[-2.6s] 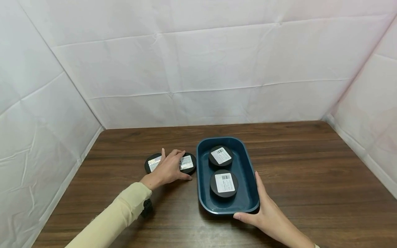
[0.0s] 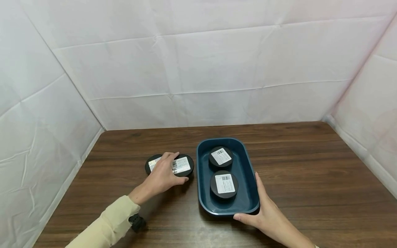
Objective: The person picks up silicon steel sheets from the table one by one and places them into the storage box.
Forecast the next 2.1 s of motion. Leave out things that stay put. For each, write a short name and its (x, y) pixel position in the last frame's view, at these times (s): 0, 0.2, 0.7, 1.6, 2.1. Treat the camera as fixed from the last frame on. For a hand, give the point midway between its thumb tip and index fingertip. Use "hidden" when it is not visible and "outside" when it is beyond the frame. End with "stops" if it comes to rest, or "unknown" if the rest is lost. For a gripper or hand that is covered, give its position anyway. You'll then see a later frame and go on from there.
black round disc with white label: (181, 165) (181, 165) (182, 165) (195, 167) (201, 167)
left hand: (186, 164) (185, 163) (186, 163) (199, 164) (204, 164)

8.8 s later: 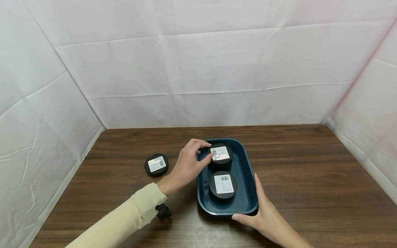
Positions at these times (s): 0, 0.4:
left hand: (213, 149) (204, 150)

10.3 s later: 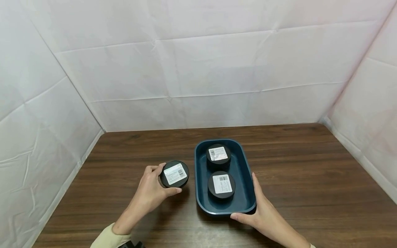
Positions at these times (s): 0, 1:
black round disc with white label: (175, 174) (190, 176)
left hand: (175, 174) (193, 175)

